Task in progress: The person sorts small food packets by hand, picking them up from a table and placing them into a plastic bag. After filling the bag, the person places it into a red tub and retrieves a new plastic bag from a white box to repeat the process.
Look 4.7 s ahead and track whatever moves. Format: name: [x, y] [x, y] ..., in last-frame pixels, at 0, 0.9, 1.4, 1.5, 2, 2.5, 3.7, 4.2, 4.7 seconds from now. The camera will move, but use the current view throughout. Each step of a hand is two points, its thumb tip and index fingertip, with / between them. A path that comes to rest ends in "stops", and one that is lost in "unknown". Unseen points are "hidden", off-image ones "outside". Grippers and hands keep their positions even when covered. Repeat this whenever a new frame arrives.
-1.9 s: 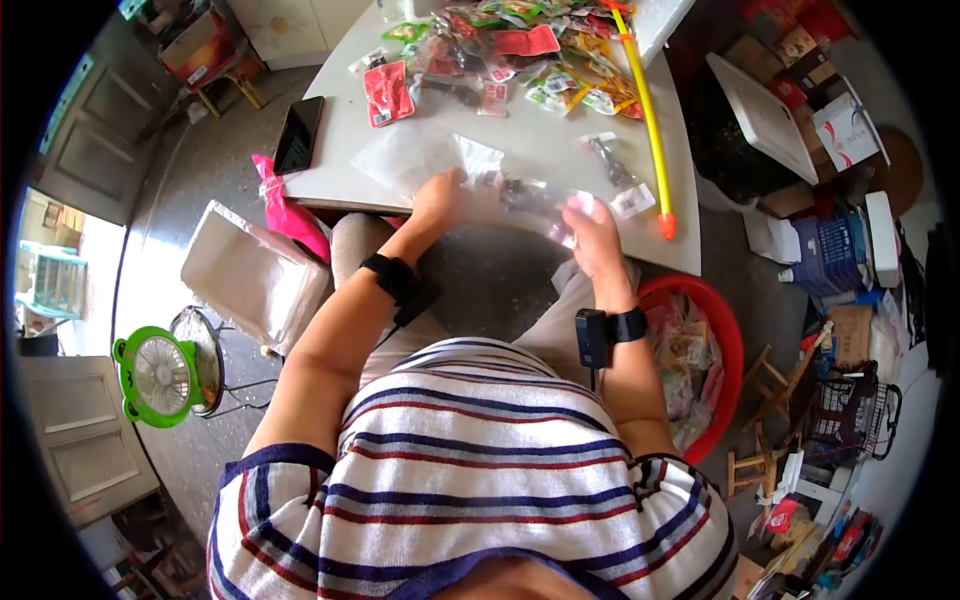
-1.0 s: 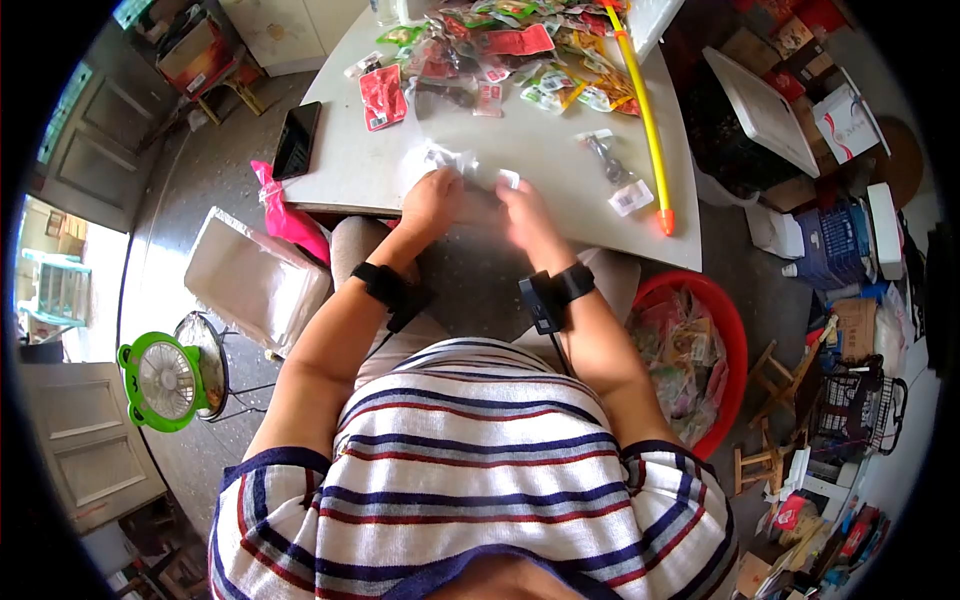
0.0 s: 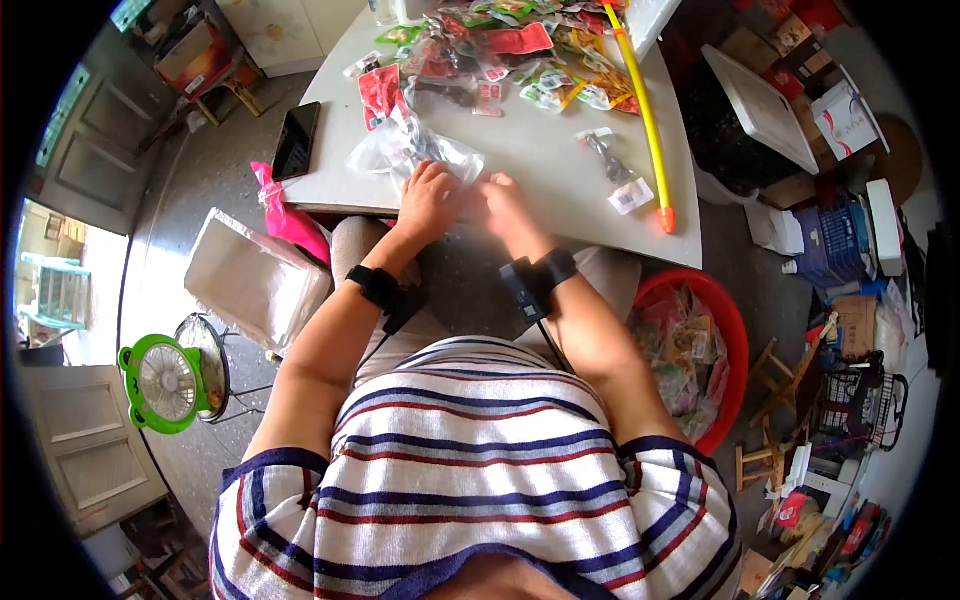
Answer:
clear plastic bag: [417, 153] [430, 157] [426, 159] [427, 158] [428, 163] [428, 163] [438, 164] [423, 166] [416, 166]
clear packet of dark snack: [614, 168] [614, 168] [604, 173] [599, 175] [530, 202] [544, 263] [502, 197] [454, 172] [435, 170]
left hand: [459, 194]/[457, 186] [454, 208]/[450, 199] [454, 206]/[450, 203] [456, 207]/[451, 202] [503, 237]/[516, 211] [502, 271]/[521, 260] [468, 201]/[461, 201] [460, 212]/[454, 211] [453, 214]/[450, 213]
right hand: [478, 182]/[475, 176] [557, 159]/[565, 149] [600, 189]/[624, 175] [595, 190]/[618, 174] [541, 213]/[547, 201] [581, 229]/[569, 228] [534, 205]/[528, 193] [474, 189]/[467, 191] [467, 187]/[462, 186]

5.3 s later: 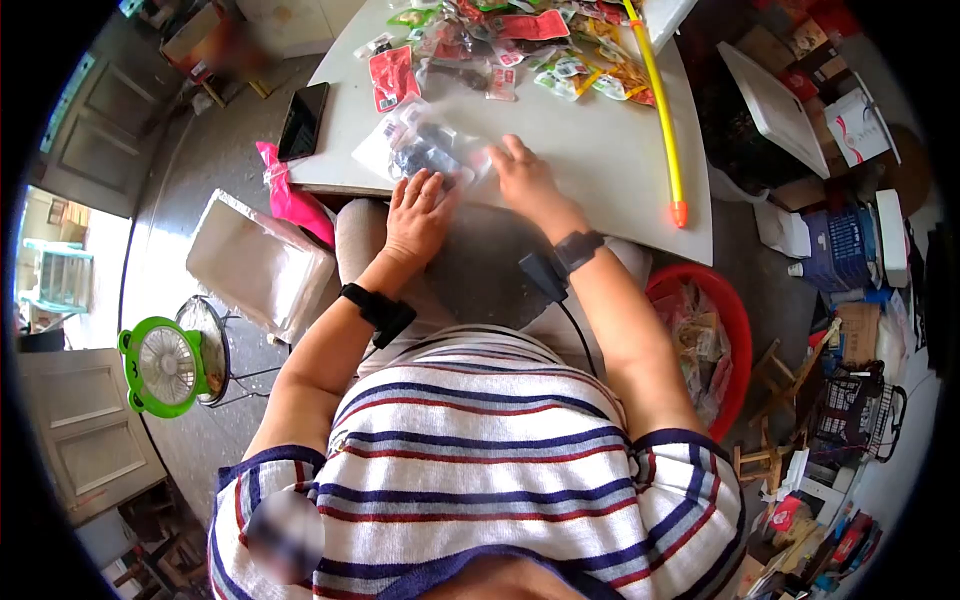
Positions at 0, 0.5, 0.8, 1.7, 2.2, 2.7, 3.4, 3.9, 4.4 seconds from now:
clear plastic bag: [423, 150] [474, 147] [521, 231] [736, 359] [727, 369] [750, 387] hidden hidden hidden
clear packet of dark snack: [463, 153] [484, 153] hidden hidden hidden hidden hidden hidden hidden
left hand: [443, 211]/[454, 189] [428, 114]/[435, 106] [502, 185]/[512, 179] [671, 531]/[693, 517] [660, 541]/[679, 531] [663, 527]/[684, 519] [340, 230]/[339, 217] [295, 296]/[290, 291] [283, 290]/[280, 292]
right hand: [505, 163]/[499, 150] [542, 103]/[542, 98] [553, 208]/[557, 192] [726, 338]/[726, 340] [737, 366]/[737, 363] [674, 331]/[680, 326] [648, 258]/[655, 247] [622, 253]/[626, 244] [618, 255]/[622, 246]

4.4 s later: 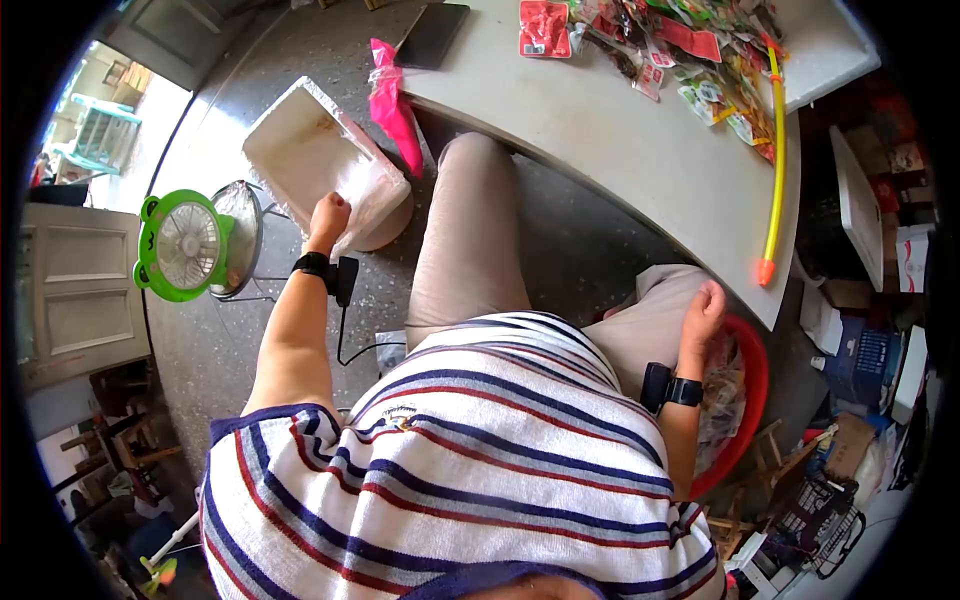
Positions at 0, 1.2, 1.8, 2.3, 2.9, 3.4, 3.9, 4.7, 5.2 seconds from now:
clear plastic bag: [357, 198] [607, 175] [654, 172] [663, 165] [617, 151] [529, 1] [527, 91] [542, 98] [553, 100]
clear packet of dark snack with red label: [624, 64] [624, 64] [624, 64] [624, 64] [624, 64] [624, 64] [620, 60] [678, 151] [705, 175]
left hand: [346, 201]/[342, 203] [589, 166]/[591, 167] [633, 203]/[613, 192] [619, 191]/[601, 182] [586, 154]/[592, 155] [483, 8]/outside [556, 138]/[555, 134] [581, 140]/[579, 130] [592, 144]/[588, 134]
right hand: [704, 288]/[709, 281] [623, 165]/[610, 167] [643, 175]/[628, 179] [633, 178]/[625, 179] [622, 165]/[616, 175] [616, 107]/[607, 110] [622, 67]/[644, 49] [717, 173]/[717, 168] [725, 197]/[723, 190]

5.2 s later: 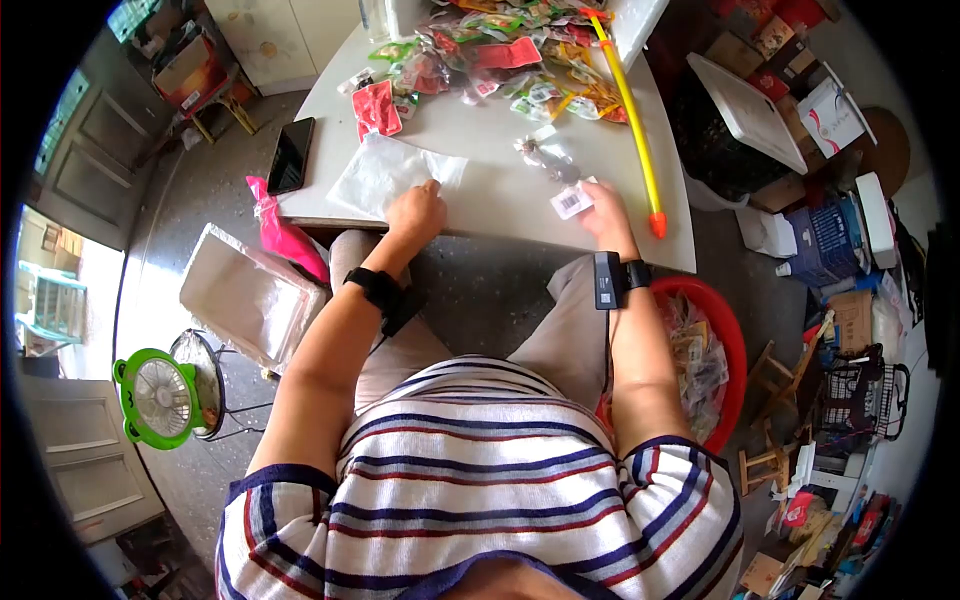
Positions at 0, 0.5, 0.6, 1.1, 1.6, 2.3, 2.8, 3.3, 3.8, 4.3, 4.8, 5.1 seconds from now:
clear plastic bag: [393, 177] [407, 177] [406, 177] [440, 166] [446, 162] [475, 169] stops
clear packet of dark snack with red label: [559, 171] [520, 192] [524, 200] [531, 205] [531, 204] [522, 198] [483, 182] [480, 175] stops
red snack packet: [375, 109] [375, 109] [375, 109] [375, 109] [375, 109] [375, 109] [375, 109] [375, 109] [375, 109] [354, 126] [352, 140] [352, 140]
left hand: [438, 199]/[434, 190] [447, 191]/[443, 174] [447, 191]/[442, 175] [470, 193]/[466, 193] [467, 190]/[461, 180] [487, 197]/[493, 182] [498, 214]/[506, 200] [502, 216]/[510, 197] [455, 140]/[451, 125] [384, 135]/[367, 135] [399, 117]/[381, 109] [364, 105]/[361, 102]
right hand: [583, 181]/[579, 176] [543, 222]/[539, 218] [545, 229]/[541, 227] [553, 248]/[586, 215] [566, 214]/[564, 203] [546, 197]/[540, 189] [509, 205]/[502, 205] [506, 202]/[501, 202] [543, 191]/[548, 179] [534, 200]/[536, 188] stops

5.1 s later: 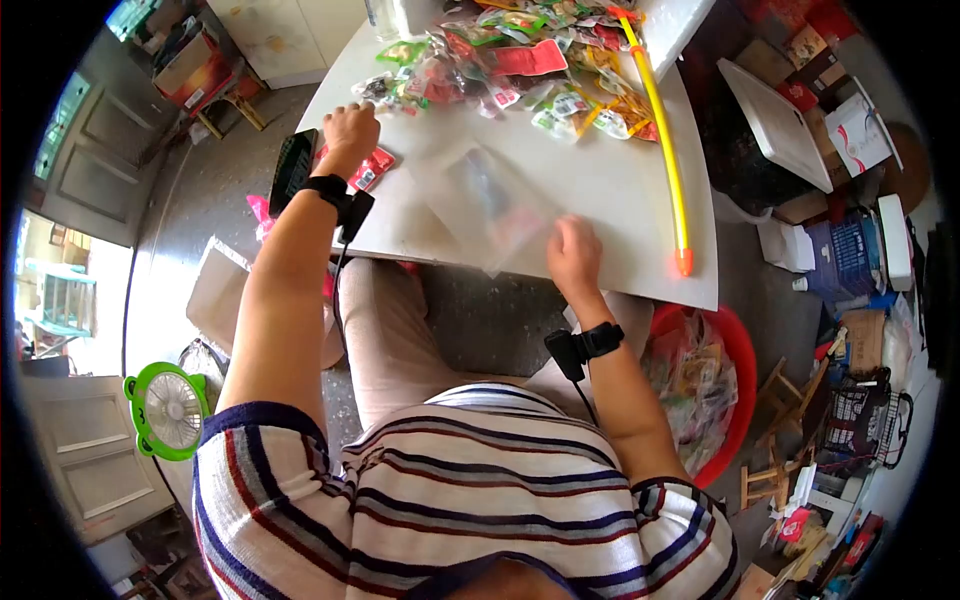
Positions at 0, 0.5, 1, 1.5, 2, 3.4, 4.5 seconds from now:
clear plastic bag: [487, 201] [487, 201] [487, 201] [496, 204] [498, 218] [526, 236] [732, 371]
clear packet of dark snack with red label: [367, 99] [391, 128] [557, 253] [593, 304] [557, 275] hidden hidden
left hand: [368, 120]/[366, 115] [329, 89]/[336, 87] [462, 194]/[465, 184] [505, 257]/[499, 255] [532, 277]/[525, 274] [493, 244]/[505, 224] [426, 312]/[429, 302]
right hand: [558, 233]/[560, 226] [569, 226]/[577, 217] [596, 265]/[595, 251] [621, 311]/[622, 294] [561, 259]/[552, 253] [581, 244]/[579, 239] [752, 388]/[748, 387]

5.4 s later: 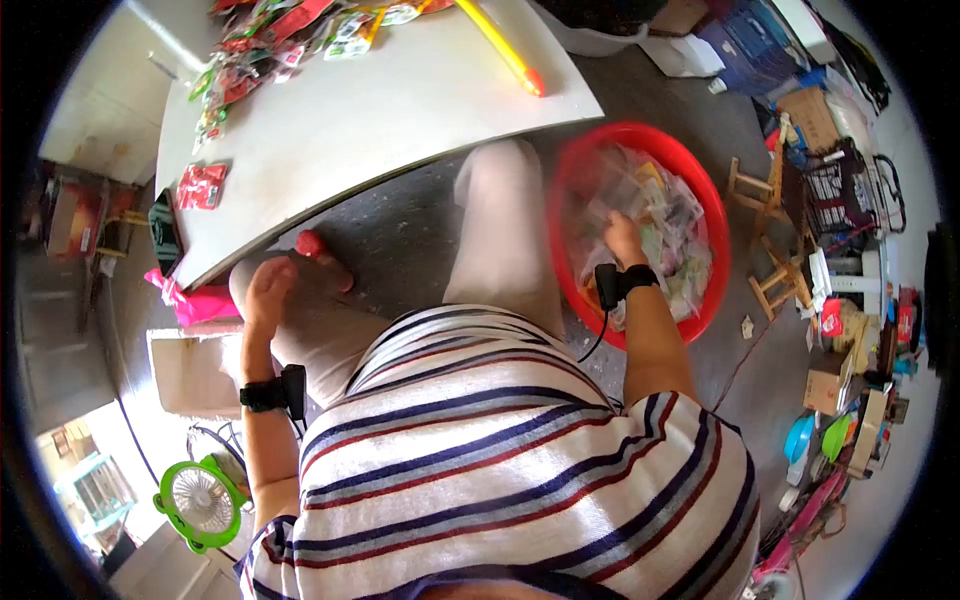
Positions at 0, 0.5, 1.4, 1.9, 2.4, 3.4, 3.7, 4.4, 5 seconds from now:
clear plastic bag: hidden hidden [234, 366] [203, 370] [267, 215] [276, 179] [288, 186] [239, 177] [310, 158]
left hand: [287, 272]/[289, 262] [231, 367]/[226, 366] [232, 383]/[237, 386] [178, 388]/[185, 384] [257, 238]/[258, 235] [282, 200]/[259, 185] [270, 194]/[278, 192] [225, 200]/[224, 197] [308, 195]/[306, 174]
right hand: [611, 223]/[610, 215] [504, 176]/[507, 160] [496, 181]/[495, 167] [499, 173]/[498, 158] [297, 205]/[298, 193] [268, 183]/[275, 182] [270, 178]/[276, 161] [246, 163]/[253, 155] [321, 148]/[318, 137]

